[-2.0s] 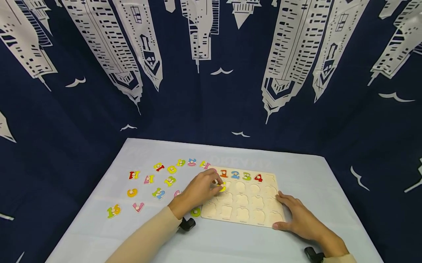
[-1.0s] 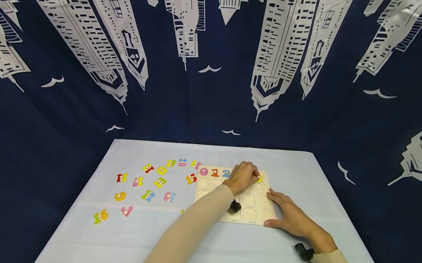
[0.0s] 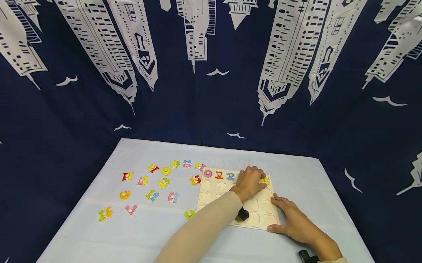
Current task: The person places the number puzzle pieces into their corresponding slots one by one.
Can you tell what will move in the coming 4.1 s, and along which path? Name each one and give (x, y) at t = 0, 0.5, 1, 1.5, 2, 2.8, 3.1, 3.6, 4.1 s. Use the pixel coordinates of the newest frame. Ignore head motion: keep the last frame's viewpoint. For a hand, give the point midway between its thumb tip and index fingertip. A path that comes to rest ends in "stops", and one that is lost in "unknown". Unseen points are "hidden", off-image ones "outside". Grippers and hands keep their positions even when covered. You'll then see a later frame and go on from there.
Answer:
orange number 6 piece: (125, 194) (125, 194) (125, 194) (124, 194) (123, 193) (145, 186) (162, 184) (189, 182) (207, 185)
left hand: (270, 181) (255, 184) (214, 186) (149, 186) (133, 193) (151, 184) (168, 183) (195, 181) (214, 184)

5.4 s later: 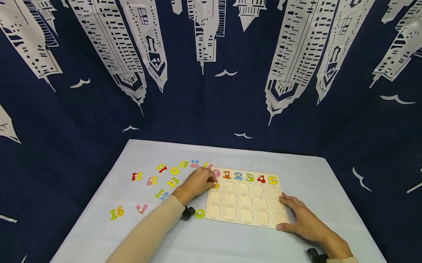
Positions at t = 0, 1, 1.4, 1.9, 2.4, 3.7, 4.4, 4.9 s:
pink number 7 piece: (141, 208) (141, 208) (141, 208) (142, 207) (162, 199) (229, 184) stops
left hand: (220, 184) (184, 192) (153, 203) (150, 210) (168, 202) (236, 184) stops

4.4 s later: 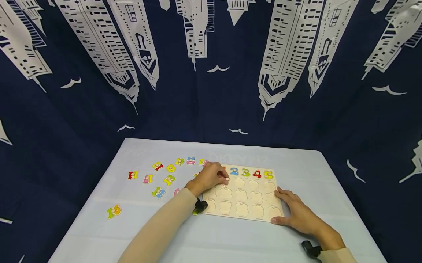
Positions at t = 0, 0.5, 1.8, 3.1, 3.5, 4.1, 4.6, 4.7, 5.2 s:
yellow number 8 piece: (171, 168) (171, 168) (171, 168) (171, 168) (171, 168) (172, 168) (184, 166) (190, 167) (220, 174)
left hand: (233, 181) (232, 181) (195, 196) (172, 187) (175, 176) (177, 169) (190, 164) (195, 166) (224, 172)

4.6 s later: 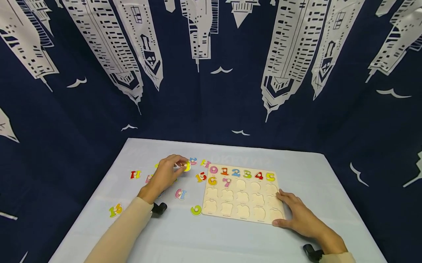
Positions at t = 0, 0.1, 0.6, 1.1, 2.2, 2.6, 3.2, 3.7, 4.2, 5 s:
yellow number 8 piece: (187, 167) (192, 168) (222, 175) (239, 182) stops
green number 9 piece: (196, 210) (196, 210) (196, 210) (196, 210) (196, 210) (196, 210) (196, 210) (197, 212) (196, 211) (236, 193)
left hand: (192, 165) (197, 166) (226, 173) (244, 180) (248, 184) (247, 187) (212, 190) (202, 212) (202, 211) (240, 192)

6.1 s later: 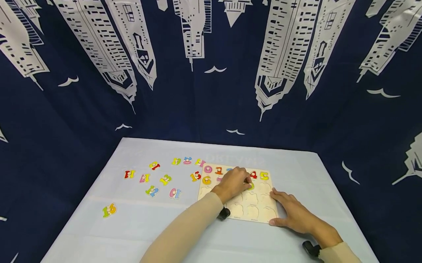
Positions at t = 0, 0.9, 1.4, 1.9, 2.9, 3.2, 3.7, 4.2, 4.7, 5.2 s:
blue and pink number 10 piece: (175, 193) (175, 193) (175, 193) (175, 193) (175, 193) (175, 193) (175, 192) (178, 194) (186, 191) (229, 184)
left hand: (255, 185) (256, 185) (256, 184) (257, 185) (241, 182) (214, 185) (182, 194) (185, 195) (193, 191) (235, 184)

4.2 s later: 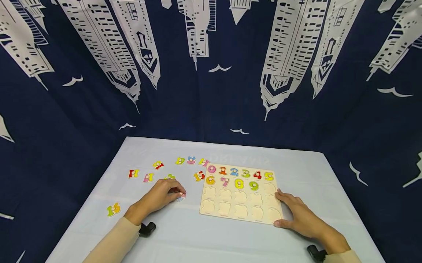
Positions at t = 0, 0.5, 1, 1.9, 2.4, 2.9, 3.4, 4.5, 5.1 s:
blue and pink number 10 piece: (181, 194) (189, 191) (233, 184) (272, 188) stops
red and yellow number 11 piece: (134, 173) (134, 173) (134, 173) (134, 173) (134, 173) (134, 173) (134, 173) (132, 173) (144, 172)
left hand: (188, 195) (197, 191) (240, 184) (277, 187) (277, 188) (260, 184) (210, 182) (138, 172) (149, 172)

